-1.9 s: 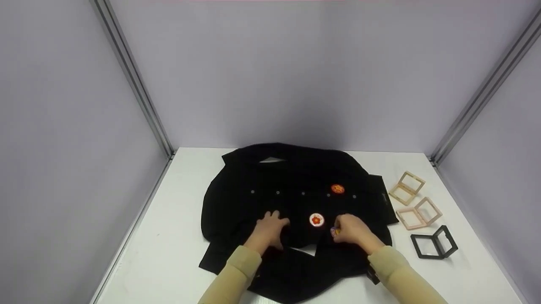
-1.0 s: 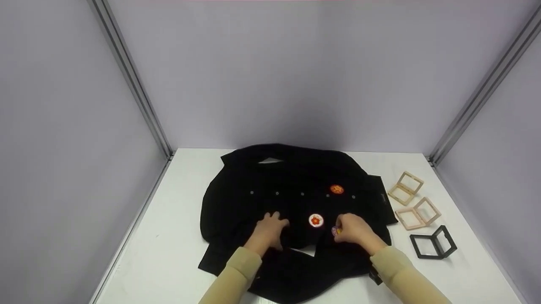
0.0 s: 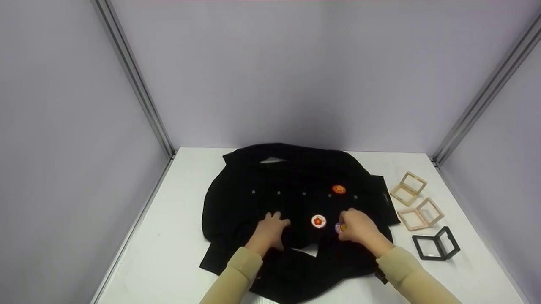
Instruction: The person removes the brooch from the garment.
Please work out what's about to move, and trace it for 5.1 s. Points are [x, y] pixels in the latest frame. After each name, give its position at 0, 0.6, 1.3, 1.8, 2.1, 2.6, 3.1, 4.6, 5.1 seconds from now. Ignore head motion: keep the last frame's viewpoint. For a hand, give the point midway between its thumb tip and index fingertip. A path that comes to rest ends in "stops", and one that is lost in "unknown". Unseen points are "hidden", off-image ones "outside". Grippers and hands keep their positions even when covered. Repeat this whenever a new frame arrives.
left hand: [284, 237] [284, 236] [284, 237] [283, 238] [283, 237] [283, 236] [286, 232] [302, 222] [309, 224]

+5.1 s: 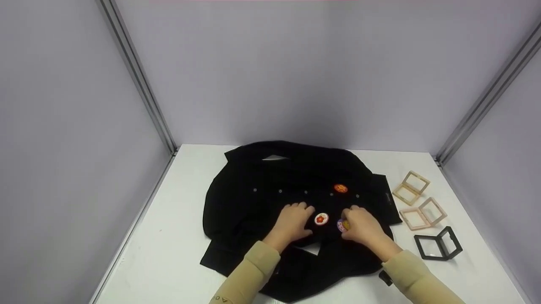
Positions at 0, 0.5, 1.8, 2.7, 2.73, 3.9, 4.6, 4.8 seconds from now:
left hand: [310, 222] [319, 224] [332, 230] stops

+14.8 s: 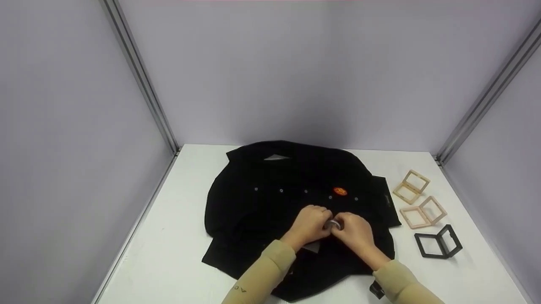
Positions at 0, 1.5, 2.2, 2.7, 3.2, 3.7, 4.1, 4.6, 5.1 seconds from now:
round purple and yellow brooch: [333, 225] [331, 225] [332, 225] [336, 224] [337, 224] [345, 221] [348, 220] [354, 218] [357, 216]
left hand: [328, 223] [326, 224] [324, 222] [316, 219] [307, 216] [298, 214] [288, 214] [285, 216] [284, 218]
right hand: [334, 227] [331, 227] [332, 226] [335, 224] [338, 224] [346, 221] [349, 220] [354, 218] [358, 216]

